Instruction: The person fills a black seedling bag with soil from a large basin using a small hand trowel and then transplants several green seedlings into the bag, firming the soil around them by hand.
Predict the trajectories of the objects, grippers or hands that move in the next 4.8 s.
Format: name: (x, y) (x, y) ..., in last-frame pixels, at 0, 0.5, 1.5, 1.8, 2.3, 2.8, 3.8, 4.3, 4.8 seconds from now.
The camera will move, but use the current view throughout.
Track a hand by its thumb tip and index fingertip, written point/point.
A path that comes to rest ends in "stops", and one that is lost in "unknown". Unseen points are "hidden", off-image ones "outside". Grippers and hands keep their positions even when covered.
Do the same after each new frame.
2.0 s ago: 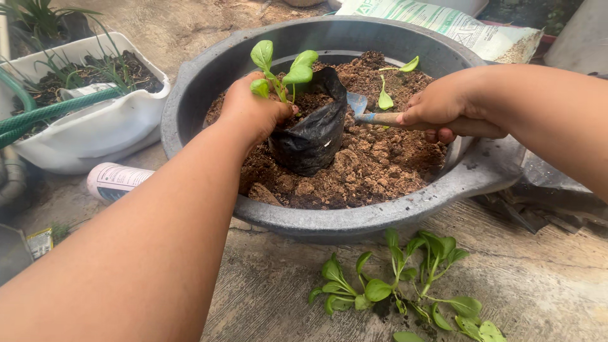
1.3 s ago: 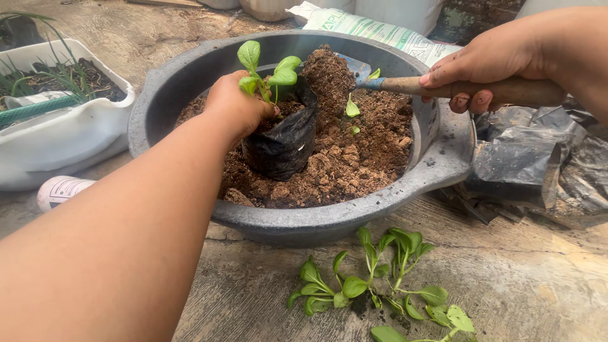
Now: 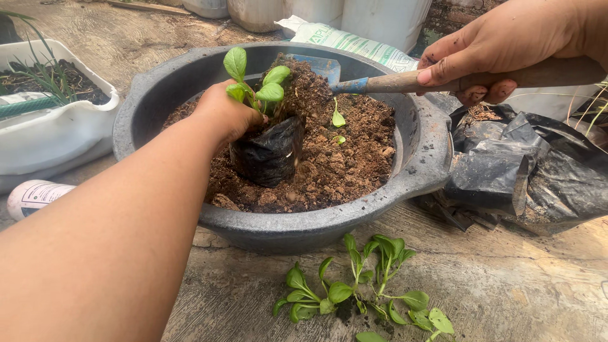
blue hand trowel with wooden handle: (389, 84) (379, 76) (386, 74) (368, 136) hidden hidden (399, 139) (372, 136) (391, 97)
green leafy seedling: (257, 87) (260, 87) (262, 89) (267, 92) (271, 98) (274, 92) (272, 96) (272, 96) (305, 96)
left hand: (264, 121)/(256, 101) (263, 123)/(255, 101) (265, 124)/(250, 103) (260, 126)/(253, 108) (271, 129)/(258, 115) (270, 123)/(255, 110) (248, 127)/(240, 113) (254, 89)/(244, 83) (287, 113)/(280, 99)
right hand: (417, 76)/(427, 86) (400, 83)/(419, 82) (408, 83)/(424, 77) (376, 124)/(381, 114) (296, 136)/(292, 112) (291, 130)/(286, 120) (312, 122)/(304, 131) (391, 145)/(416, 149) (426, 106)/(438, 93)

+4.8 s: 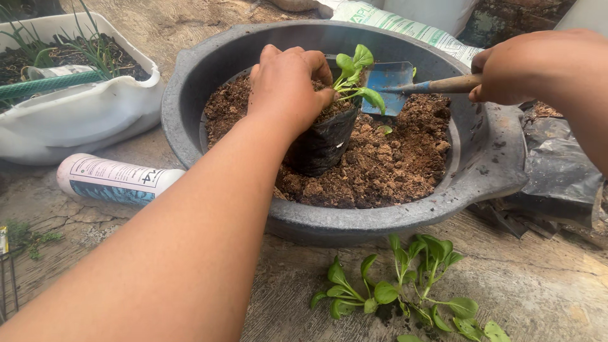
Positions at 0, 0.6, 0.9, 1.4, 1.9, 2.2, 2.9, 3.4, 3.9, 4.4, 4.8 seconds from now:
blue hand trowel with wooden handle: (442, 85) (404, 96) (389, 116) (410, 114) (418, 101) (394, 115) (438, 71) (458, 56) (450, 55) (454, 41) (482, 46)
black seedling bag with soil: (321, 138) (334, 137) (322, 140) (316, 140) (307, 135) stops
green leafy seedling: (353, 80) (365, 75) (353, 78) (352, 79) (335, 88) (358, 86) (311, 74) (312, 79) (312, 80) (308, 79) (307, 76)
left hand: (330, 98)/(325, 82) (355, 103)/(352, 43) (351, 104)/(359, 77) (340, 107)/(335, 51) (353, 116)/(377, 73) (344, 93)/(346, 82) (316, 80)/(308, 65) (306, 85)/(299, 69) (301, 80)/(296, 65) (302, 81)/(298, 67) (304, 76)/(297, 65)
right hand: (480, 97)/(494, 82) (422, 111)/(430, 97) (401, 128)/(410, 119) (423, 125)/(432, 125) (433, 114)/(451, 112) (399, 131)/(410, 123) (456, 86)/(465, 92) (498, 72)/(497, 67) (488, 76)/(497, 50) (491, 67)/(499, 36) (530, 62)/(535, 48)

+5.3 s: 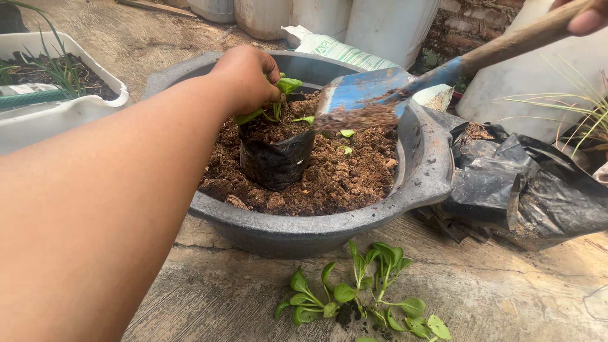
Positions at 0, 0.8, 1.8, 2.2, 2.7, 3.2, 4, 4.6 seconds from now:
blue hand trowel with wooden handle: (465, 65) (468, 64) (385, 142) stops
left hand: (279, 103)/(271, 88) (282, 105)/(273, 91) (284, 102)/(274, 89) (285, 101)/(276, 87) (257, 52)/(241, 63) (325, 152)/(281, 159) (335, 144)/(281, 129) (329, 136)/(275, 129)
right hand: (505, 68)/(513, 53) (516, 55)/(528, 44) (311, 148)/(307, 127) (300, 151)/(276, 139) (318, 142)/(302, 124) (330, 136)/(308, 117) (329, 139)/(305, 121) (327, 109)/(289, 93)

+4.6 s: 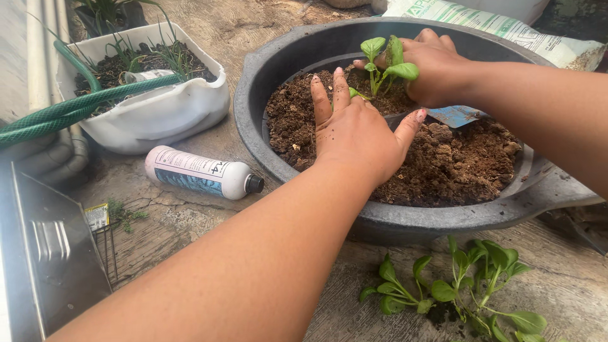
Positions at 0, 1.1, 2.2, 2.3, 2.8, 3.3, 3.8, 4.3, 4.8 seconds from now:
black seedling bag with soil: (391, 109) (391, 109) (391, 109) (391, 109) (364, 128) (370, 126) (367, 132) (366, 125) (365, 123)
green leafy seedling: (380, 69) (380, 69) (380, 69) (380, 69) (367, 78) (372, 74) (375, 77) (375, 71) (369, 75)
left hand: (422, 115)/(356, 107) (416, 121)/(355, 111) (346, 125)/(321, 112) (339, 122)/(313, 110) (332, 70)/(321, 76) (333, 72)/(330, 77) (350, 98)/(358, 90) (356, 89)/(355, 106) (329, 56)/(319, 51)
right hand: (415, 83)/(371, 66) (417, 103)/(392, 90) (408, 144)/(371, 125) (404, 130)/(370, 121) (403, 95)/(424, 111) (409, 75)/(416, 92) (386, 105)/(383, 87) (387, 108)/(383, 100) (400, 87)/(422, 103)

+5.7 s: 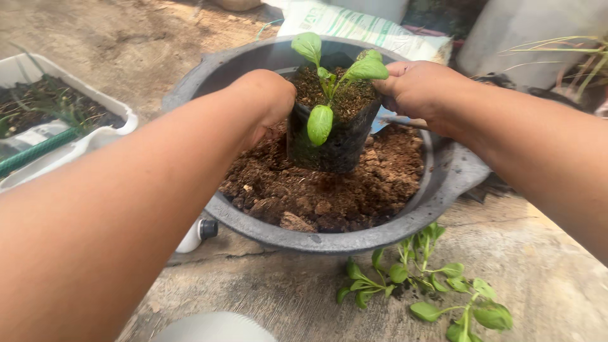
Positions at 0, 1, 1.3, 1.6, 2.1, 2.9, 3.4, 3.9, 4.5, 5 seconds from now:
black seedling bag with soil: (333, 125) outside outside outside outside outside outside outside hidden hidden
green leafy seedling: (331, 84) outside outside outside outside outside outside outside hidden hidden
left hand: (271, 128)/(274, 129) outside outside outside outside outside outside outside (572, 242)/(543, 216) (544, 120)/(516, 131)
right hand: (372, 83)/(361, 89) outside outside outside outside outside outside outside outside (494, 264)/(505, 264)

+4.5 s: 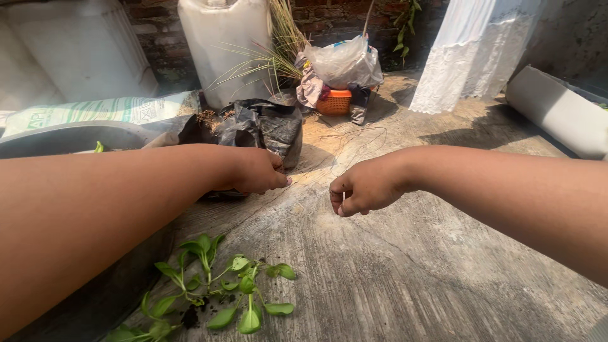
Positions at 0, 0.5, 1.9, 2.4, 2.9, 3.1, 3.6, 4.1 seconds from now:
blue hand trowel with wooden handle: (196, 112) (196, 112) (196, 112) (196, 112) (159, 162) (145, 160) (133, 124) (132, 167)
empty black seedling bag: (250, 138) (250, 138) (120, 114) (25, 231) (56, 225) (56, 224) (52, 222) (53, 227)
left hand: (286, 184)/(274, 176) (198, 114)/(199, 128) outside (31, 234)/(35, 254) (44, 250)/(40, 266) (47, 250)/(38, 267) (43, 239)/(34, 261) (16, 247)/(27, 254)
right hand: (342, 215)/(343, 213) (249, 229)/(261, 224) (139, 96)/(150, 98) (78, 230)/(48, 229) (202, 152)/(205, 140) (181, 159)/(202, 154) (181, 118)/(170, 119) (180, 164)/(167, 148)

